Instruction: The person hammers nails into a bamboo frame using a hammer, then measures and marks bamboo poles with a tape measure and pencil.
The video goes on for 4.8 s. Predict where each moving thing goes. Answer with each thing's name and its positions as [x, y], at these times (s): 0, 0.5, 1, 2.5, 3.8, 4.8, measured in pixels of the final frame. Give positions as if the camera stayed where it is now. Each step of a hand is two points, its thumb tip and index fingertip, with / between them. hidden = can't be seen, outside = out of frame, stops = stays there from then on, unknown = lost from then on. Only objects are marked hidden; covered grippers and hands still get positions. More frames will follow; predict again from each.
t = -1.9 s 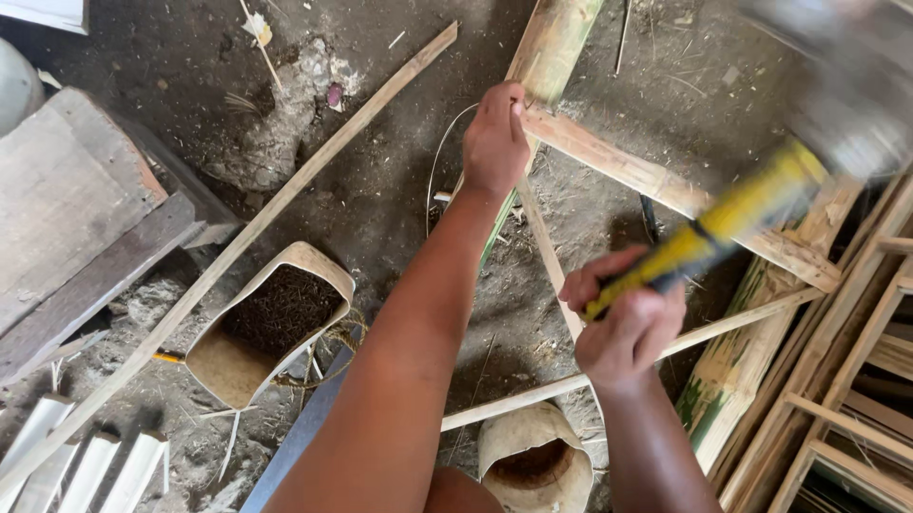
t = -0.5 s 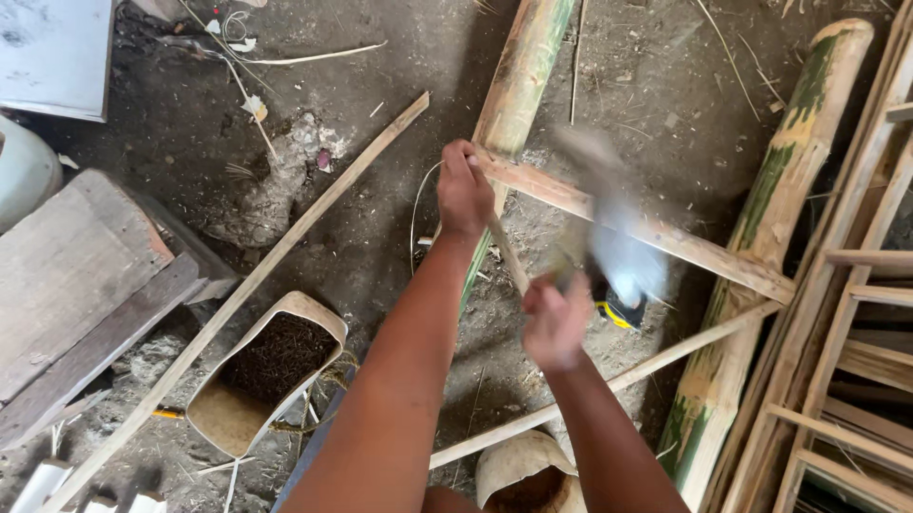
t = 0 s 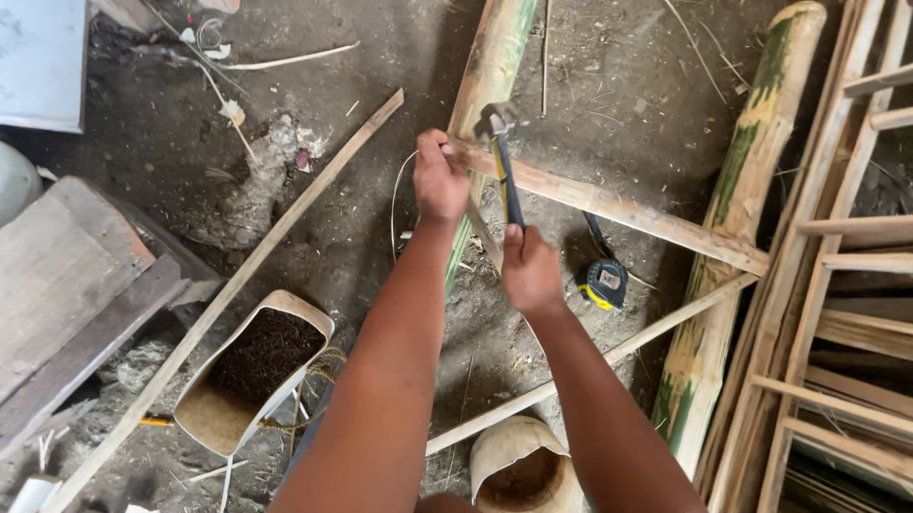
claw hammer with yellow and black handle: [504, 164] [653, 406] [647, 426] [539, 222] [592, 261] [516, 194]
left hand: [446, 150]/[442, 139] outside [518, 506]/[513, 496] [466, 157]/[466, 149] [451, 169]/[463, 134] [451, 169]/[461, 129]
right hand: [516, 233]/[519, 250] [646, 467]/[619, 472] [644, 494]/[616, 496] [542, 293]/[526, 304] [529, 315]/[510, 309] [496, 261]/[484, 273]

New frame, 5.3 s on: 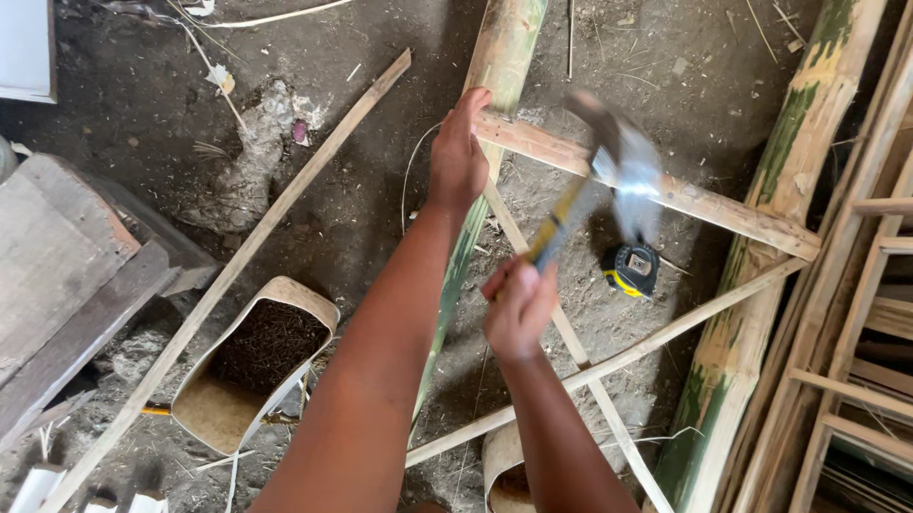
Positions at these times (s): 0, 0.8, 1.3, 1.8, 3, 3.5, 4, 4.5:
claw hammer with yellow and black handle: [575, 200] [619, 251] outside outside hidden hidden hidden hidden
left hand: [469, 132]/[484, 89] [501, 217]/[516, 186] outside outside unknown
right hand: [526, 261]/[510, 264] [609, 320]/[587, 336] outside outside unknown

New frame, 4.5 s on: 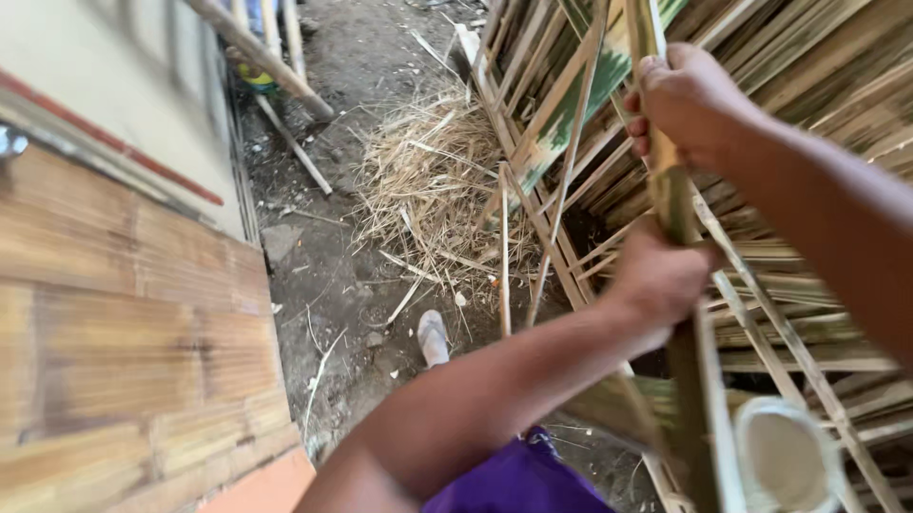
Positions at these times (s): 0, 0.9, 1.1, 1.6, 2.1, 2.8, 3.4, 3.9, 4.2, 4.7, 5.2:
cross-braced bamboo frame: [599, 242] [644, 111] [642, 105] [622, 56] hidden hidden hidden hidden hidden hidden hidden
left hand: [717, 259]/[702, 242] [564, 68]/[570, 71] [555, 60]/[559, 70] [452, 51]/[459, 55] outside outside outside outside outside outside outside
right hand: [645, 69]/[638, 78] [726, 31]/[745, 34] [715, 46]/[754, 10] [461, 34]/[461, 33] outside outside outside outside outside outside outside

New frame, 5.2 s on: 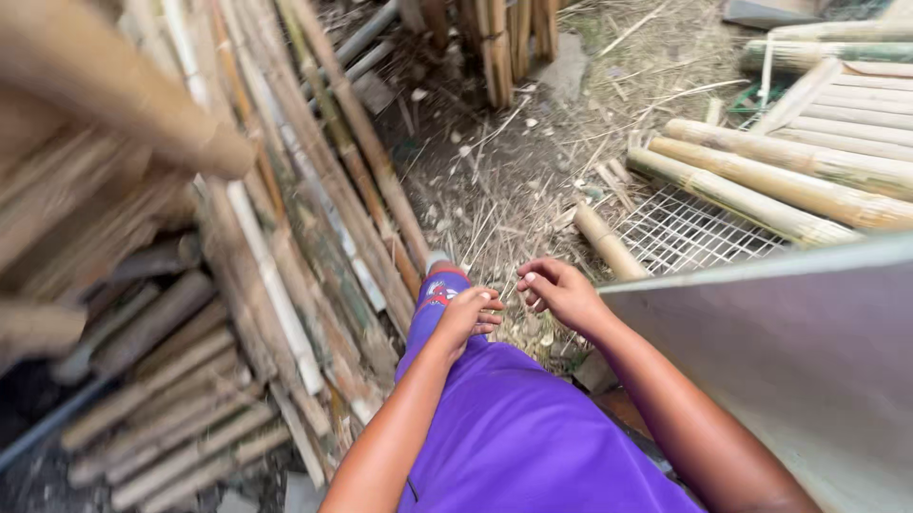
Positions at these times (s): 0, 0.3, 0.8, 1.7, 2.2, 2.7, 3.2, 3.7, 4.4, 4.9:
thick tan bamboo pole: [785, 185] [785, 185] [785, 185] [824, 177] [849, 171] [785, 105] [657, 66] [454, 221] outside outside
thick green bamboo pole: [742, 200] [742, 200] [742, 200] [814, 261] [870, 210] [761, 93] outside [352, 87] outside outside
left hand: [487, 293]/[497, 293] [554, 126]/[560, 135] [779, 54]/[773, 69] unknown
right hand: [531, 275]/[521, 271] [577, 132]/[573, 130] [836, 138]/[836, 140] outside outside outside outside outside outside outside

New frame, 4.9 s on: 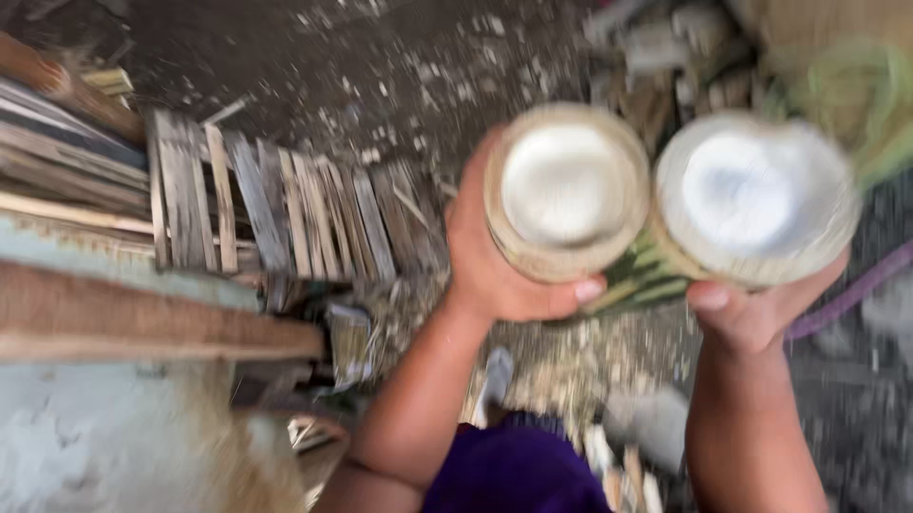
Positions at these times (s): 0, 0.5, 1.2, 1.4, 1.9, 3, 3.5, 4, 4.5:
thick tan bamboo pole: [566, 200] outside outside outside outside outside outside outside outside
thick green bamboo pole: [735, 214] outside outside outside outside outside outside outside outside
left hand: [600, 272]/[518, 124] outside outside outside outside outside outside outside outside
right hand: [718, 284]/[805, 151] outside outside outside outside outside outside outside outside

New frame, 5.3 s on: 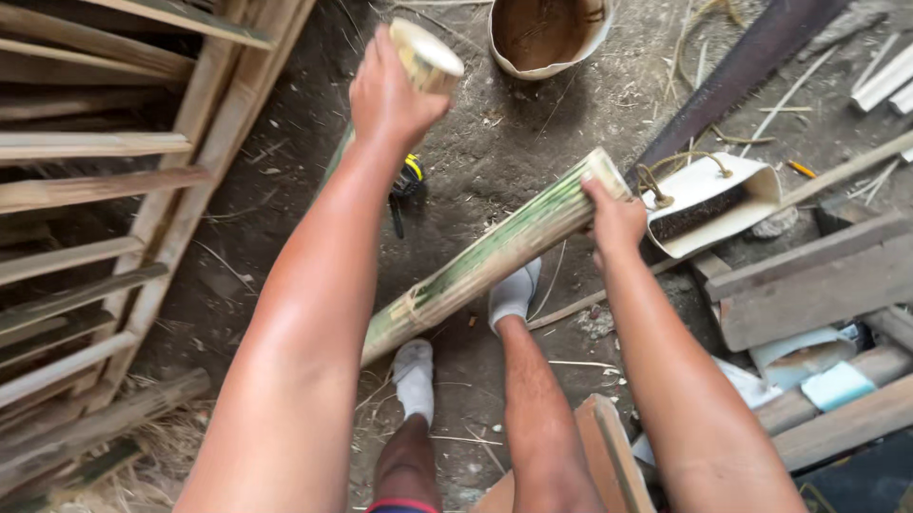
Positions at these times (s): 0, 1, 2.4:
thick tan bamboo pole: [385, 107] [223, 299] [223, 299]
thick green bamboo pole: [485, 259] [433, 284] [455, 273]
left hand: [442, 93]/[378, 22] [421, 344]/[387, 317] [439, 319]/[409, 292]
right hand: [587, 181]/[599, 188] [492, 287]/[457, 247] [494, 254]/[474, 234]

